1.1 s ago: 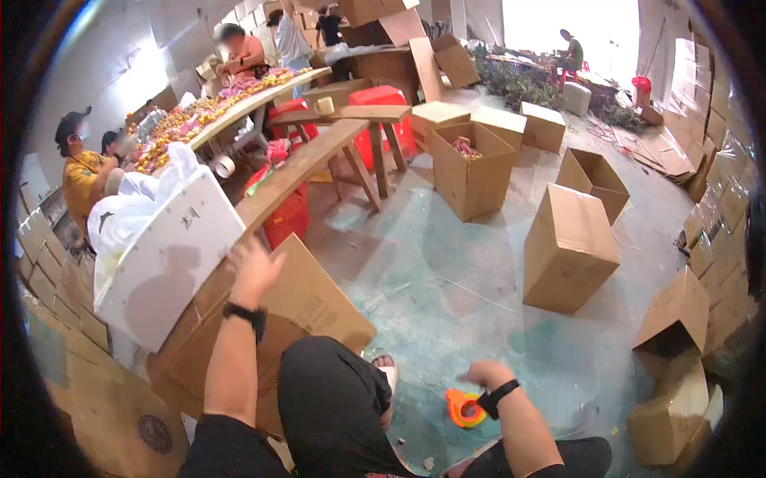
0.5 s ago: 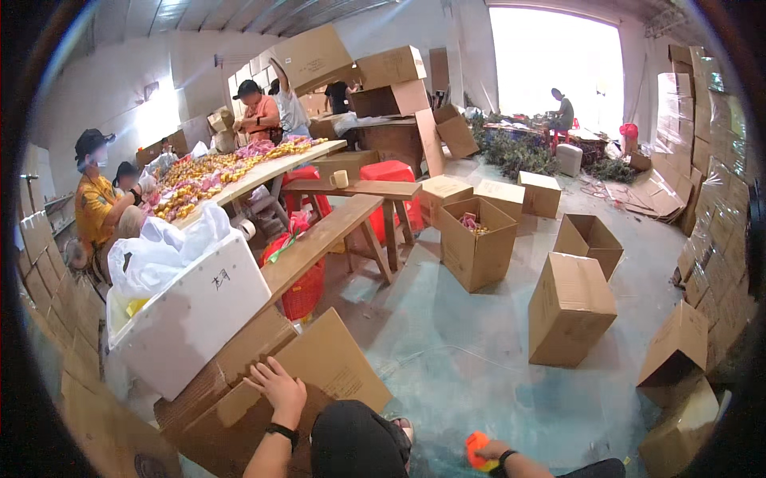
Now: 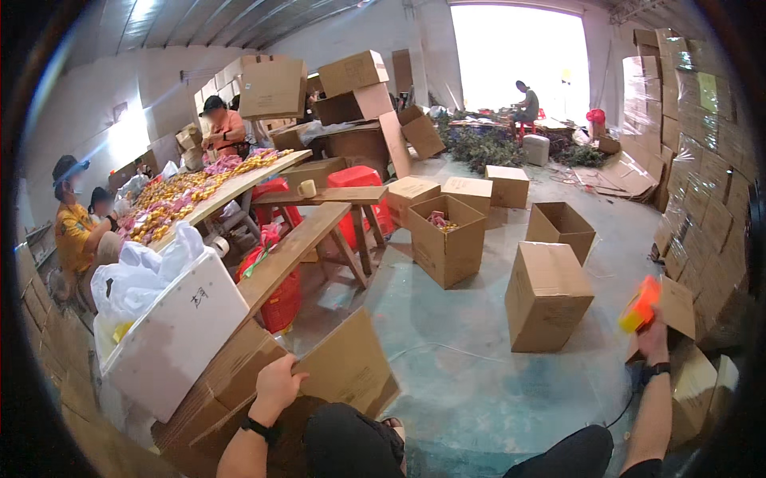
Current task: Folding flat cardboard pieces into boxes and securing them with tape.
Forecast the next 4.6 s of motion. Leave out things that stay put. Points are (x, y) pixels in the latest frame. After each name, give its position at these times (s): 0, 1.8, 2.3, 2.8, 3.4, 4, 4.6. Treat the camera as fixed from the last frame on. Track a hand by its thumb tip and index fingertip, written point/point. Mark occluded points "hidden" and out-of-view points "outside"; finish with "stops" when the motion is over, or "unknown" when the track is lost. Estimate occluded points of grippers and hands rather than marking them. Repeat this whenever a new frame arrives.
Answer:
orange tape dispenser: (640, 305) (532, 361) (536, 366) (543, 364) (549, 358) (557, 351) (558, 349)
brown cardboard box: (329, 380) (474, 401) (474, 401) (474, 401) (497, 408) (493, 400) (493, 399)
left hand: (307, 375)/(295, 366) (384, 458)/(341, 294) unknown
right hand: (655, 304)/(646, 295) (523, 386)/(539, 372) (532, 387)/(548, 373) (535, 387)/(551, 374) (538, 384)/(553, 370) (541, 379)/(561, 361) (543, 378)/(564, 354)

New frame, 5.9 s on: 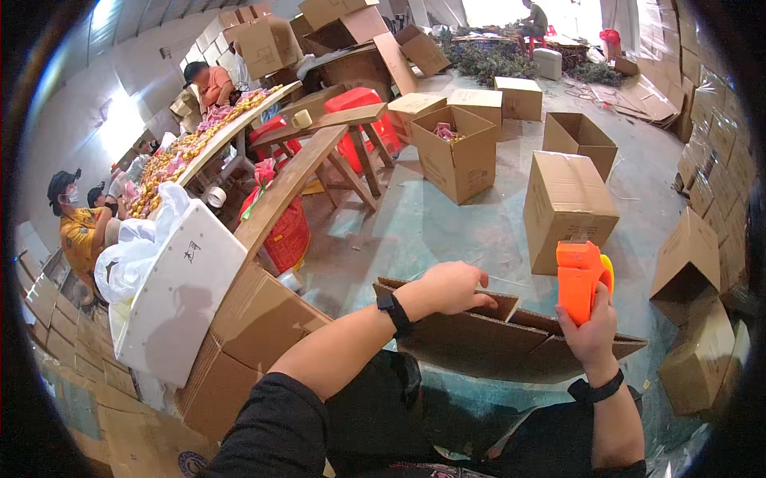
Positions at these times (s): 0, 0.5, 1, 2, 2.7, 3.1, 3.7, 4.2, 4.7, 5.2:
orange tape dispenser: (583, 281) (566, 289) (542, 316) (561, 290) (522, 298) (536, 291) (557, 297) (552, 312) (601, 276) (571, 336)
brown cardboard box: (500, 335) (499, 324) (492, 308) (504, 313) (513, 328) (518, 324) (511, 324) (517, 331) (520, 329) (521, 337)
left hand: (494, 307)/(479, 290) (481, 279)/(466, 269) (435, 256)/(406, 254) (494, 352)/(459, 289) (471, 421)/(488, 383) (483, 369)/(490, 341) (496, 350)/(493, 328) (518, 343)/(498, 300) (519, 362)/(505, 302) (517, 330)/(499, 276)
right hand: (564, 308)/(589, 282) (550, 318)/(577, 288) (543, 345)/(558, 317) (585, 298)/(567, 294) (529, 301)/(518, 293) (539, 296)/(530, 291) (571, 314)/(557, 297) (555, 322)/(570, 315) (600, 282)/(613, 283) (564, 344)/(583, 344)

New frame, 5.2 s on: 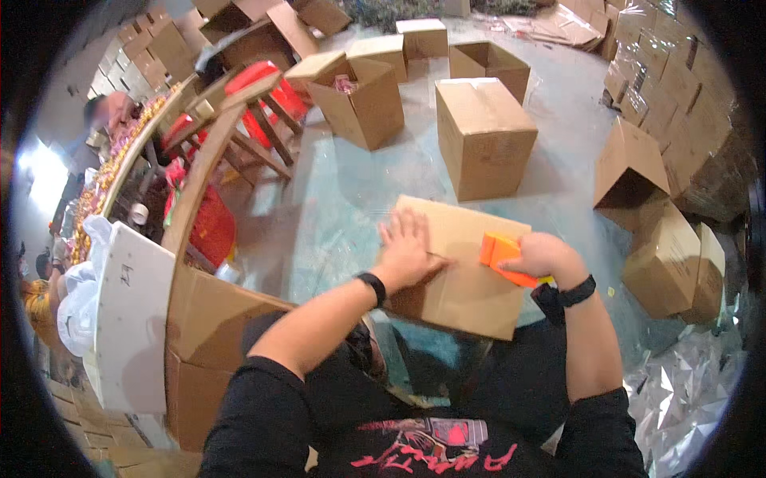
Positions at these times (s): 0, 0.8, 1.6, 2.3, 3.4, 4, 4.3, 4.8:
orange tape dispenser: (507, 258) (491, 180) (480, 248) (460, 254) (440, 285) (440, 284) (442, 285) (430, 291)
brown cardboard box: (455, 269) (452, 278) (444, 321) (430, 324) (449, 324) (451, 323) (454, 323) (447, 314)
left hand: (448, 262)/(415, 213) (435, 249)/(394, 218) (434, 250)/(410, 245) (411, 261)/(395, 249) (441, 248)/(425, 250) (438, 247)/(422, 247) (441, 246)/(424, 246) (407, 247)/(417, 264)
right hand: (501, 267)/(524, 264) (478, 198)/(500, 188) (472, 269)/(490, 260) (452, 280)/(469, 268) (445, 288)/(441, 288) (445, 288)/(439, 289) (447, 289)/(441, 290) (434, 295)/(433, 291)

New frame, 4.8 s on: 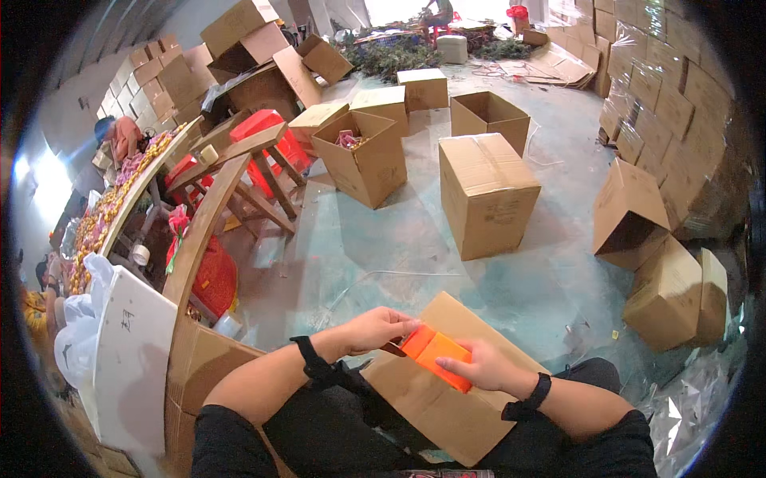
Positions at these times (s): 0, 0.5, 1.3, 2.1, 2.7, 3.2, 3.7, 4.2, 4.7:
orange tape dispenser: (437, 357) (432, 359) (440, 357) (437, 353) (442, 365) (439, 365) (438, 362) (437, 357) (462, 377)
left hand: (414, 314)/(423, 329) (412, 324)/(416, 334) (416, 317)/(425, 334) (412, 312)/(415, 327) (381, 285)/(378, 302) (391, 308)/(386, 315) (401, 324)/(399, 327) (413, 317)/(407, 334) (420, 326)/(411, 330)
right hand: (441, 362)/(440, 356) (438, 366)/(439, 358) (445, 364)/(443, 364) (440, 361)/(442, 362) (446, 369)/(445, 371) (442, 367)/(445, 376) (440, 364)/(446, 368) (438, 359)/(444, 366) (464, 381)/(471, 384)

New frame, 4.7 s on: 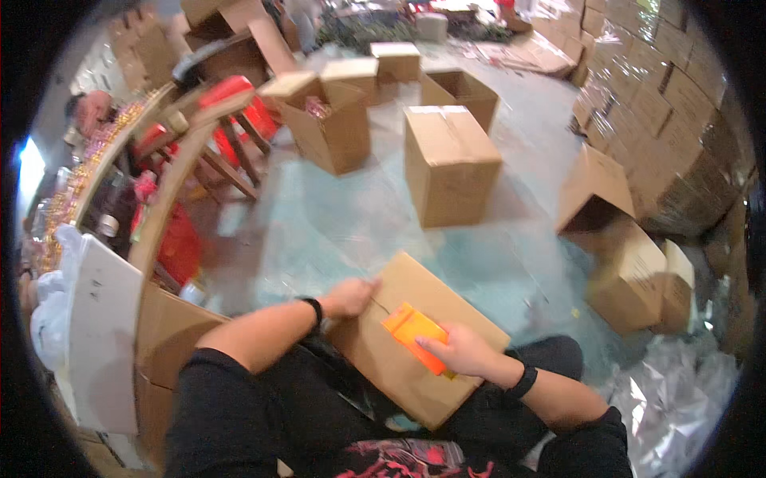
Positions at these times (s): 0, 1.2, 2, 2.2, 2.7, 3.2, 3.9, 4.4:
orange tape dispenser: (419, 337) (483, 377) (515, 356) (519, 355) (508, 359) (476, 310) (481, 301) (472, 300)
brown cardboard box: (415, 341) (383, 311) (401, 314) (398, 314) (402, 318) (378, 275) (437, 241) (422, 253)
left hand: (376, 288)/(367, 293) (350, 249)/(336, 260) (432, 322)/(422, 280) (455, 379)/(473, 331) (432, 327)/(434, 273) (329, 237)/(315, 254) (391, 261)/(360, 243) (372, 257)/(350, 243)
right hand: (421, 341)/(428, 345) (488, 372)/(503, 383) (465, 363)/(472, 363) (470, 370)/(475, 363) (461, 371)/(465, 367) (469, 314)/(484, 321) (479, 296)/(479, 304) (472, 296)/(470, 300)

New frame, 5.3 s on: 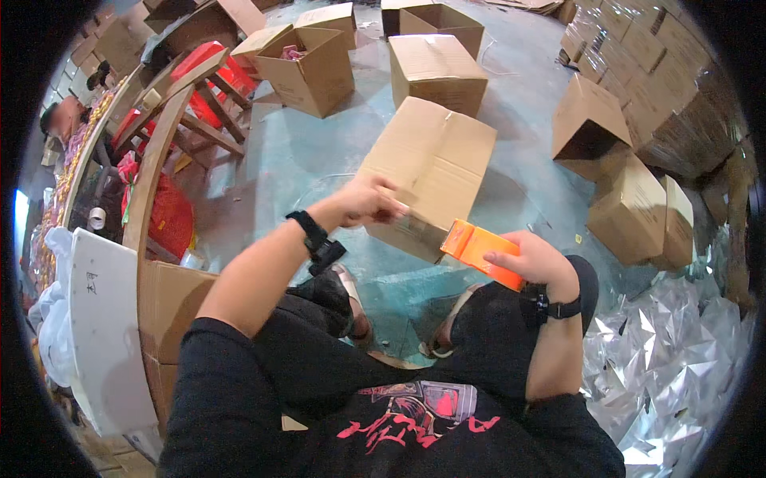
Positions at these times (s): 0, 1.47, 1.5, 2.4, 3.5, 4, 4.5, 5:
orange tape dispenser: (482, 253) (432, 273) (433, 274) (451, 290) (454, 298) stops
brown cardboard box: (425, 173) (425, 181) (426, 181) (428, 188) (426, 190) (381, 173) (368, 199) (408, 183)
left hand: (401, 205)/(399, 190) (411, 218)/(381, 183) (411, 218)/(381, 182) (418, 222)/(388, 183) (435, 270)/(440, 222) (303, 174)/(330, 147) (328, 179)/(287, 170) (408, 229)/(404, 173)
right hand: (488, 257)/(496, 258) (428, 289)/(452, 289) (426, 290)/(451, 287) (444, 287)/(475, 293) (450, 294)/(465, 295) (445, 300)/(467, 299) stops

